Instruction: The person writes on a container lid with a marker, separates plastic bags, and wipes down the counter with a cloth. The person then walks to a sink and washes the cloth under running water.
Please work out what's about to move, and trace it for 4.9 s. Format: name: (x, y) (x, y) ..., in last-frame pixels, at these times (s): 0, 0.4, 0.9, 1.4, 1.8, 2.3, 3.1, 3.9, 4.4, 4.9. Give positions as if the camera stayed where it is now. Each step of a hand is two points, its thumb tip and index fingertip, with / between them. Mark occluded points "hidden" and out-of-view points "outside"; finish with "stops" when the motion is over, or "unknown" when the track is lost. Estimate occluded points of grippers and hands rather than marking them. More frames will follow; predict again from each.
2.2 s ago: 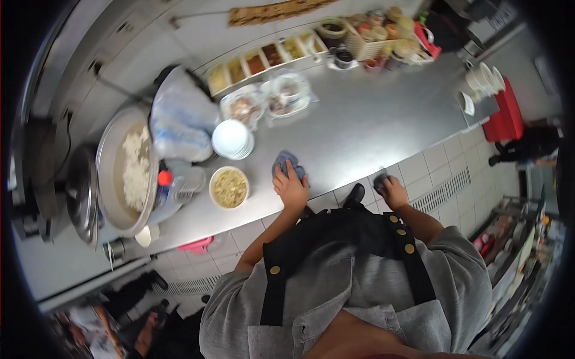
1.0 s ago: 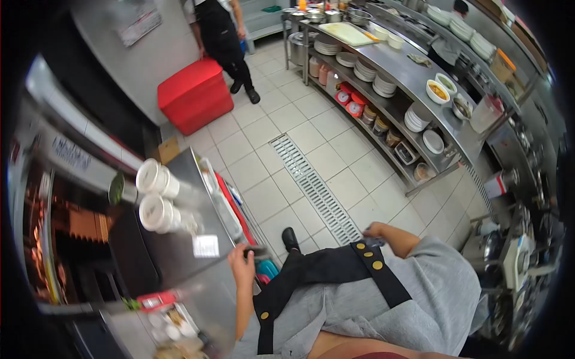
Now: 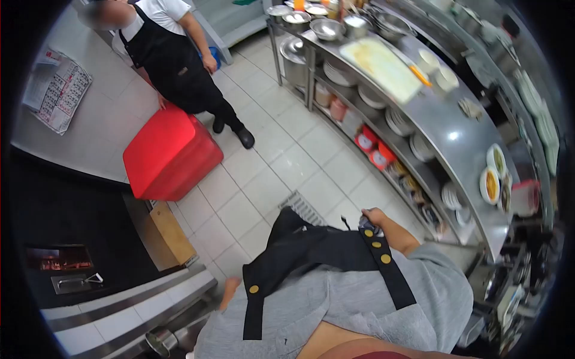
blue-gray cleaning cloth: (367, 223) (302, 81) outside (352, 6) outside outside outside outside outside outside
left hand: (249, 268)/(247, 264) (227, 170)/(226, 170) (244, 36)/(244, 36) (220, 44)/(219, 46) (228, 25)/(227, 27) (273, 0)/(274, 1) outside outside outside outside
right hand: (361, 212)/(366, 219) (306, 68)/(308, 66) outside outside outside outside outside outside outside outside

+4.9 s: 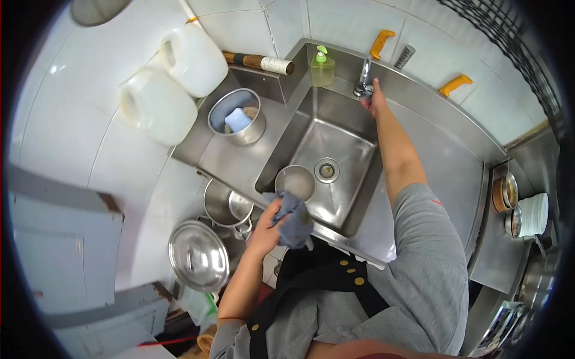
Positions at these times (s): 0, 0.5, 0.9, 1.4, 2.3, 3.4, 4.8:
blue-gray cleaning cloth: (293, 220) (342, 114) (358, 130) (335, 116) (346, 145) (323, 75) (349, 145)
left hand: (289, 214)/(289, 199) (342, 122)/(352, 108) (367, 114)/(371, 111) (352, 101)/(357, 94) (371, 113)/(369, 114) (310, 49)/(325, 49) (336, 106)/(347, 114)
right hand: (373, 79)/(369, 87) (369, 95)/(370, 86) (375, 109)/(371, 110) (351, 110)/(352, 114) (332, 133)/(341, 133) (338, 62)/(329, 57) (378, 135)/(365, 134)

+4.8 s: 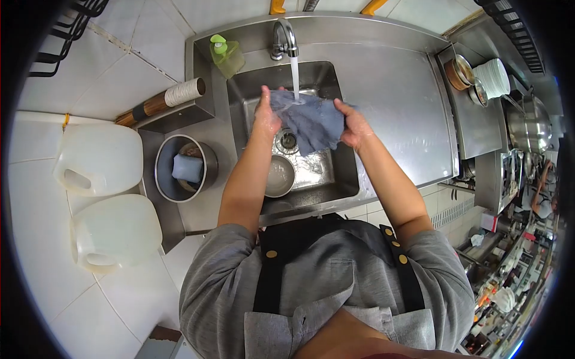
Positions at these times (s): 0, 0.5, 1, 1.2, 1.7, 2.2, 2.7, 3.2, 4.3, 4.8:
blue-gray cleaning cloth: (309, 121) (307, 151) (312, 148) (331, 121) (313, 134) (281, 142) (305, 137) (284, 125) (240, 71) (306, 108)
left hand: (269, 88)/(283, 88) (308, 114)/(307, 116) (337, 130)/(332, 126) (338, 132)/(333, 107) (307, 108)/(318, 116) (323, 128)/(320, 129) (282, 112)/(288, 122) (281, 70)/(277, 80) (211, 50)/(216, 36) (283, 77)/(290, 80)
right hand: (334, 98)/(320, 104) (300, 125)/(293, 130) (321, 142)/(318, 130) (329, 111)/(328, 110) (323, 109)/(312, 117) (313, 116)/(306, 125) (321, 110)/(319, 110) (287, 94)/(272, 108) (245, 45)/(240, 46) (296, 90)/(292, 87)

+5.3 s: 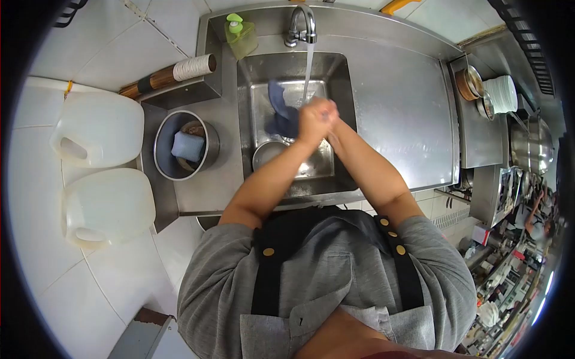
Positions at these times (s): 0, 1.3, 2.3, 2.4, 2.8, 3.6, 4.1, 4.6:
blue-gray cleaning cloth: (284, 115) (302, 139) (306, 115) (297, 124) (308, 137) (323, 117) (308, 122) (314, 133)
left hand: (330, 104)/(325, 112) (321, 88)/(318, 98) (329, 94)/(331, 98) (319, 86)/(318, 91) (325, 90)/(313, 104) (318, 124)/(314, 104) (355, 125)/(349, 128) (325, 90)/(314, 89)
right hand: (316, 96)/(304, 99) (295, 106)/(289, 110) (331, 93)/(312, 91) (310, 98)/(301, 104) (306, 109)/(307, 118) (330, 96)/(314, 99) (326, 103)/(315, 103) (309, 107)/(298, 116)

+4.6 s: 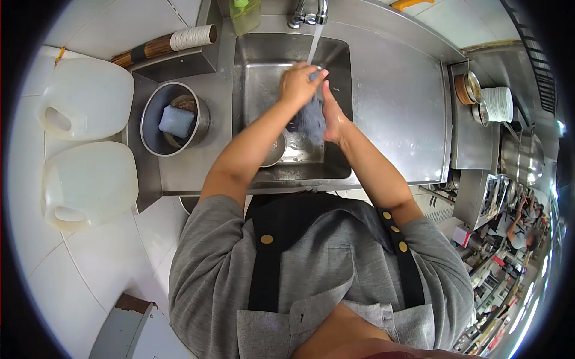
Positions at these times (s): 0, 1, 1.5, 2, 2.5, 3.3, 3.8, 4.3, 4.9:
blue-gray cleaning cloth: (311, 116) (309, 112) (311, 117) (303, 94) (293, 90) (322, 92) (314, 90) (296, 84) (313, 62)
left hand: (327, 74)/(315, 71) (312, 80)/(306, 89) (312, 78)/(312, 81) (350, 104)/(343, 109) (343, 99)/(337, 101) (287, 58)/(309, 60) (326, 72)/(320, 76) (328, 56)/(329, 49) (300, 44)/(302, 46)
right hand: (309, 89)/(296, 97) (308, 96)/(299, 100) (310, 85)/(318, 92) (339, 81)/(326, 85) (317, 95)/(308, 95) (357, 78)/(341, 80) (326, 72)/(319, 77) (299, 52)/(303, 45) (312, 33)/(309, 37)

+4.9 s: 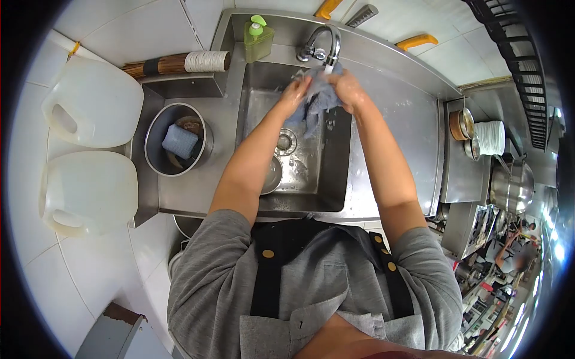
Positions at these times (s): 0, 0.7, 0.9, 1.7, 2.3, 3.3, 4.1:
blue-gray cleaning cloth: (318, 99) (318, 104) (328, 104) (316, 110) (304, 99) (338, 110) (319, 106)
left hand: (308, 80)/(309, 81) (356, 129)/(352, 127) (340, 107)/(333, 107) (339, 83)/(332, 66) (306, 70)/(308, 68) (352, 123)/(351, 111) (316, 93)/(316, 74)
right hand: (322, 72)/(317, 75) (326, 86)/(309, 85) (313, 91)/(303, 89) (318, 94)/(330, 86) (308, 98)/(312, 103) (334, 87)/(318, 84) (324, 110)/(332, 104)

